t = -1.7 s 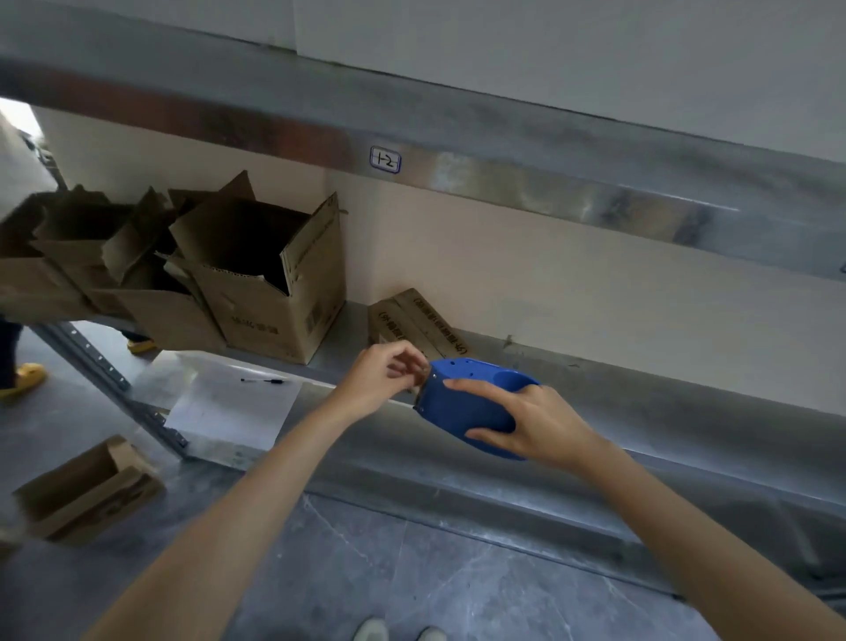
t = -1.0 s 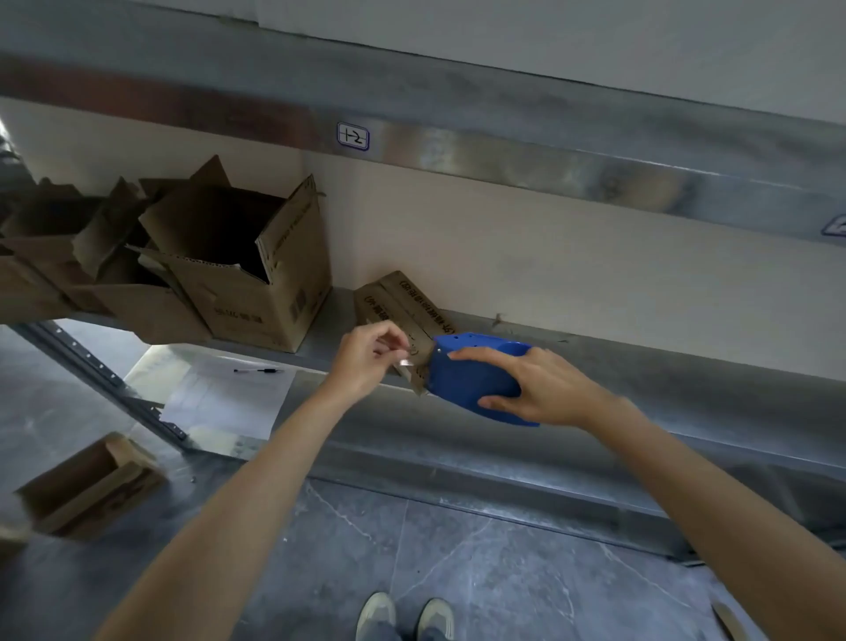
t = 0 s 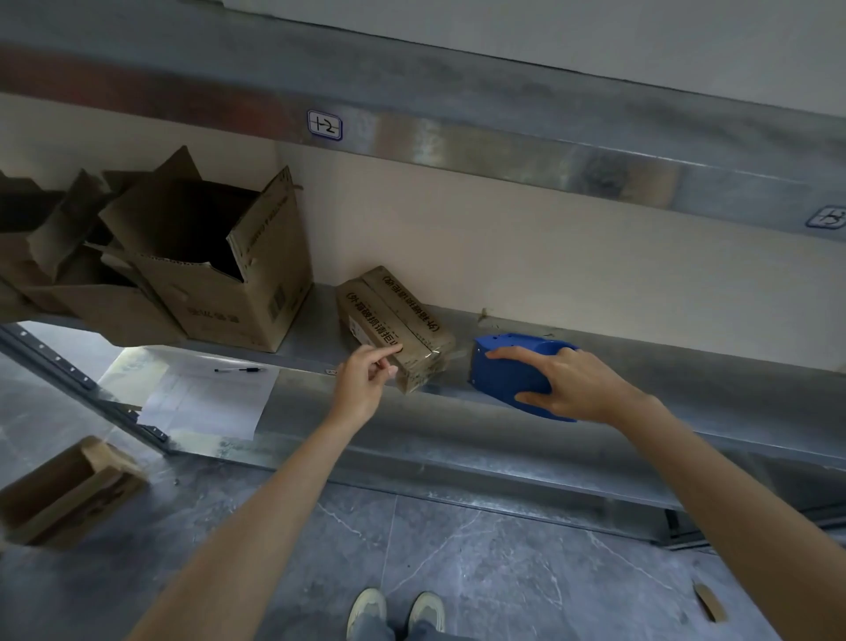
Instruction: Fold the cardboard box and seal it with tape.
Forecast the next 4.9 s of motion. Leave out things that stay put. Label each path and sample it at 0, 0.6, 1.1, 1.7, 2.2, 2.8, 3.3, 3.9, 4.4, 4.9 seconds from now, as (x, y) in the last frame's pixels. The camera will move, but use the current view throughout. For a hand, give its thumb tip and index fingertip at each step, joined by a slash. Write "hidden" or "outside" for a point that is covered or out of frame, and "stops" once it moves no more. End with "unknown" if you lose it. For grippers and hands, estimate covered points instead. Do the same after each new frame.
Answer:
small closed cardboard box: (395, 326) (395, 326) (395, 326) (396, 314) (395, 310) (394, 307) (377, 316) (360, 315) (377, 313) (386, 308)
blue tape dispenser: (524, 375) (517, 373) (515, 372) (514, 367) (513, 368) (511, 368) (470, 370) (459, 369) (472, 382) (495, 374)
left hand: (394, 369)/(399, 341) (393, 373)/(395, 349) (400, 376)/(401, 358) (402, 375)/(400, 361) (399, 377)/(395, 359) (420, 381)/(398, 357) (369, 382)/(366, 348) (380, 382)/(370, 326) stops
right hand: (517, 387)/(494, 344) (511, 386)/(489, 342) (507, 383)/(487, 338) (505, 380)/(485, 334) (505, 381)/(485, 336) (509, 388)/(485, 334) (463, 388)/(439, 341) (455, 382)/(422, 338) (477, 397)/(442, 350) (491, 382)/(461, 338)

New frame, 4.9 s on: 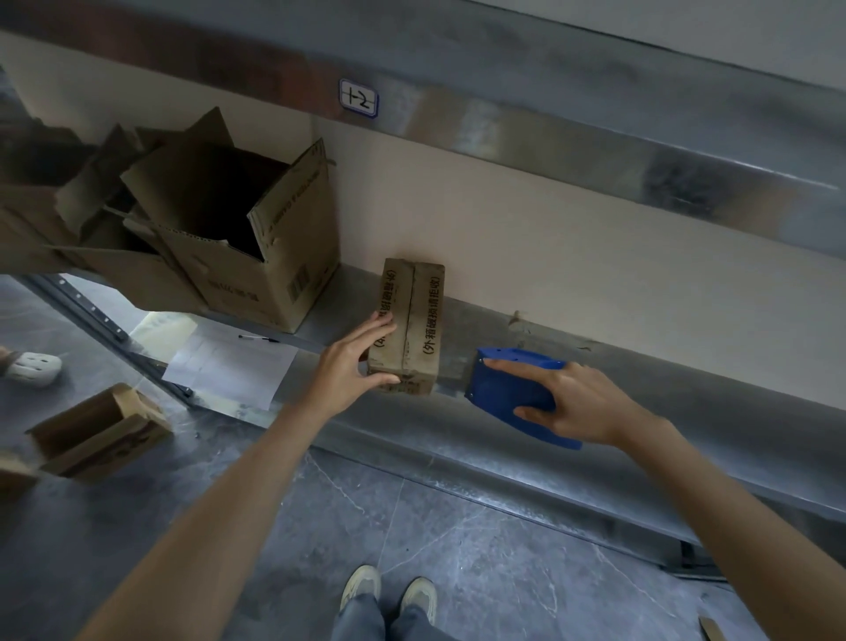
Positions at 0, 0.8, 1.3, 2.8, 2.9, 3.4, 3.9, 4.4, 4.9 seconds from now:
blue tape dispenser: (522, 394) (495, 352) (515, 347) (522, 343) stops
left hand: (398, 380)/(394, 321) (402, 381)/(393, 321) (410, 380)/(397, 323) (396, 372)/(390, 322) (397, 363)/(394, 324) (385, 358)/(390, 328) (379, 357)/(391, 328) (372, 355)/(389, 329) (380, 357)/(387, 329)
right hand: (517, 400)/(490, 349) (479, 362)/(481, 313) (510, 358)/(518, 306) (412, 369)/(427, 327) (411, 364)/(426, 326) (426, 352)/(428, 329) (440, 352)/(436, 320) (455, 360)/(440, 314) (439, 352)/(440, 321)

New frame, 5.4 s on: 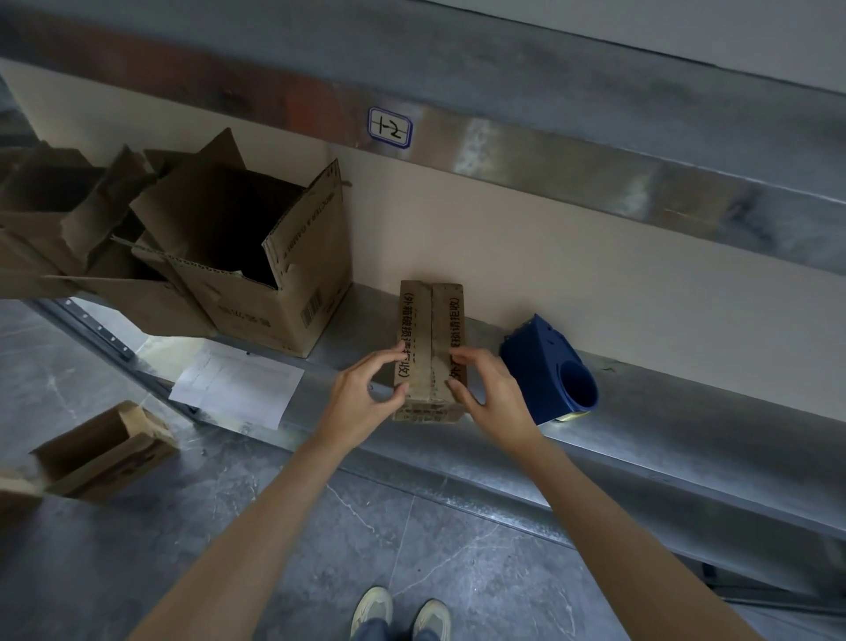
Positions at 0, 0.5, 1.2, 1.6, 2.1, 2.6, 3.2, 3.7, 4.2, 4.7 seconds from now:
left hand: (405, 387)/(404, 355) (424, 406)/(409, 354) (424, 405)/(407, 349) (416, 406)/(404, 346) (377, 388)/(368, 358) (411, 394)/(372, 347) (407, 341)/(375, 299) (418, 340)/(389, 307) (423, 350)/(403, 309) (410, 333)/(401, 305)
right hand: (451, 381)/(453, 353) (431, 402)/(446, 359) (428, 396)/(447, 347) (437, 402)/(439, 362) (411, 410)/(417, 364) (449, 383)/(447, 329) (455, 356)/(471, 330) (450, 337)/(458, 316) (450, 340)/(446, 318) (454, 340)/(449, 315)

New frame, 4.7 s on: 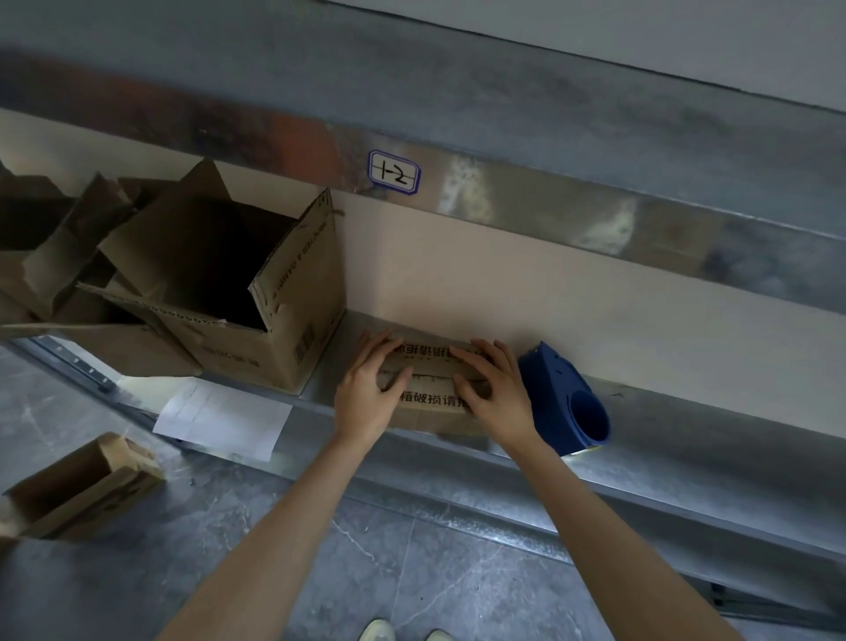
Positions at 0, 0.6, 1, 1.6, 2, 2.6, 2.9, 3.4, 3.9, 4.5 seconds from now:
small closed cardboard box: (431, 386) (426, 383) (419, 390) (455, 414) (490, 432) (481, 412) (480, 421) (511, 493) stops
blue tape dispenser: (563, 402) (563, 402) (563, 402) (556, 405) (560, 404) (570, 405) (561, 403) (536, 407) (538, 468) (556, 480)
left hand: (411, 367)/(400, 337) (417, 388)/(387, 328) (405, 379)/(381, 337) (411, 383)/(377, 339) (442, 400)/(400, 356) (493, 427)/(439, 376) (468, 438)/(436, 382) (430, 406)/(414, 356) (447, 410)/(468, 376) (459, 413)/(481, 386)
right hand: (458, 374)/(452, 346) (476, 383)/(469, 362) (470, 397)/(471, 372) (540, 421)/(554, 369) (554, 416)/(554, 360) (552, 410)/(549, 366) (550, 416)/(540, 364) (515, 408)/(510, 351) (519, 473)/(496, 415) (537, 493)/(508, 433)

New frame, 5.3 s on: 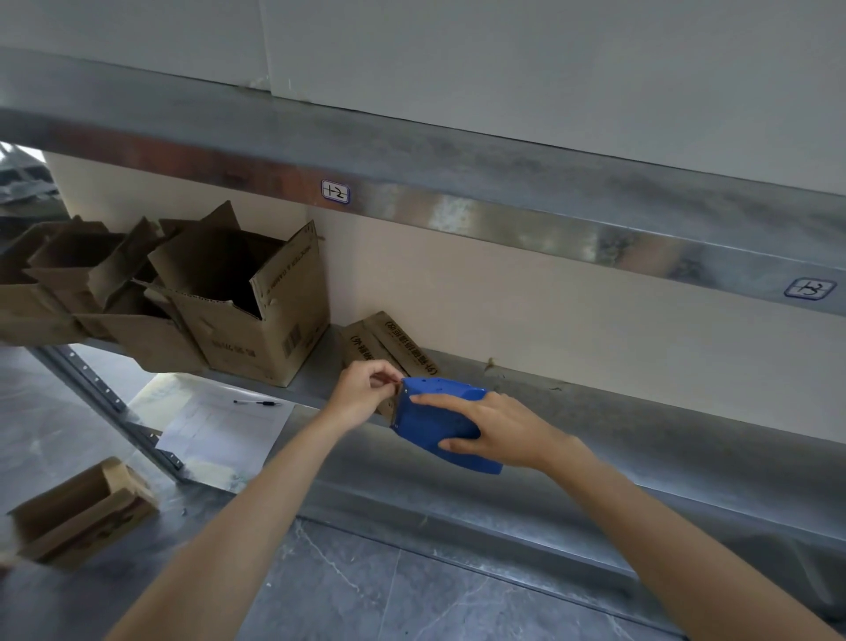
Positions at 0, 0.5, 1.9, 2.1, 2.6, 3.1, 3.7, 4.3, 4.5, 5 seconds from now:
small closed cardboard box: (385, 350) (385, 350) (385, 350) (385, 350) (399, 347) (401, 341) (402, 340) (404, 349) (402, 359) (396, 357)
blue tape dispenser: (447, 420) (486, 411) (529, 415) (526, 414) (524, 407) (522, 409) (522, 406) (522, 410) (506, 423) (505, 431)
left hand: (390, 388)/(402, 385) (357, 381)/(359, 380) (388, 407)/(389, 381) (388, 408)/(393, 388) (389, 401)/(393, 395) (399, 413)/(395, 395) (403, 411)/(398, 393) (408, 424)/(389, 396) (385, 431)/(379, 384) (382, 430)/(381, 384)
right hand: (439, 434)/(415, 387) (482, 420)/(455, 377) (526, 424)/(500, 383) (526, 424)/(500, 383) (523, 416)/(497, 376) (519, 417)/(495, 375) (520, 415)/(496, 373) (518, 424)/(490, 383) (504, 440)/(474, 399) (507, 446)/(478, 405)

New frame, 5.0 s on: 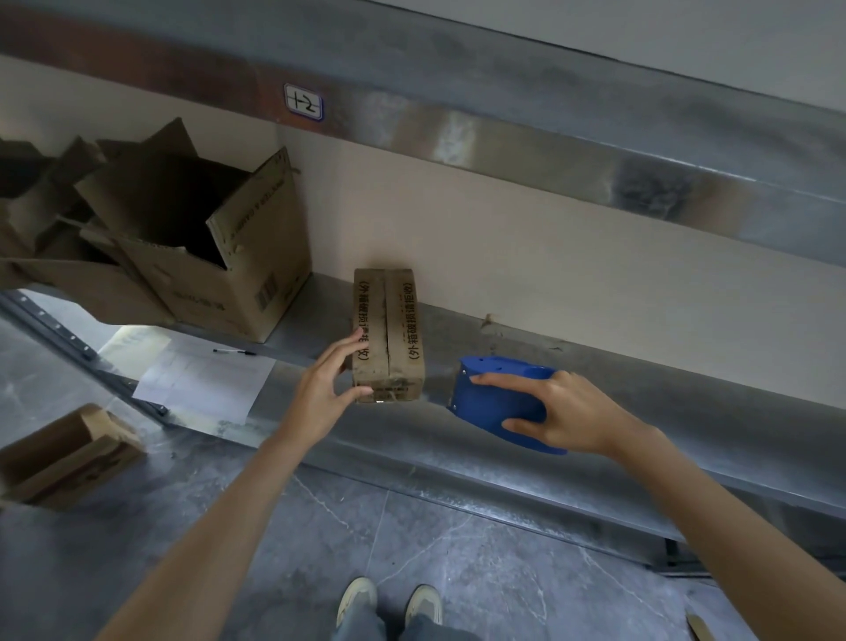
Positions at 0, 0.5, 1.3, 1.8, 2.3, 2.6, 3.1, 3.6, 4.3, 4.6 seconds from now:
blue tape dispenser: (506, 400) (489, 384) (489, 345) (488, 344) (486, 348) (495, 342) stops
left hand: (370, 393)/(369, 343) (370, 393)/(367, 344) (375, 391)/(366, 342) (380, 393)/(370, 344) (386, 394)/(372, 343) (386, 384)/(371, 342) (383, 382)/(371, 344) (373, 372)/(372, 347) (362, 368)/(372, 346) (359, 366)/(370, 342)
right hand: (507, 416)/(477, 372) (481, 393)/(456, 347) (475, 356)/(474, 310) (473, 352)/(480, 303) (473, 349)/(489, 303) (401, 390)/(405, 331) (401, 379)/(405, 341) (403, 362)/(403, 339) (419, 353)/(404, 336) (423, 354)/(404, 337)

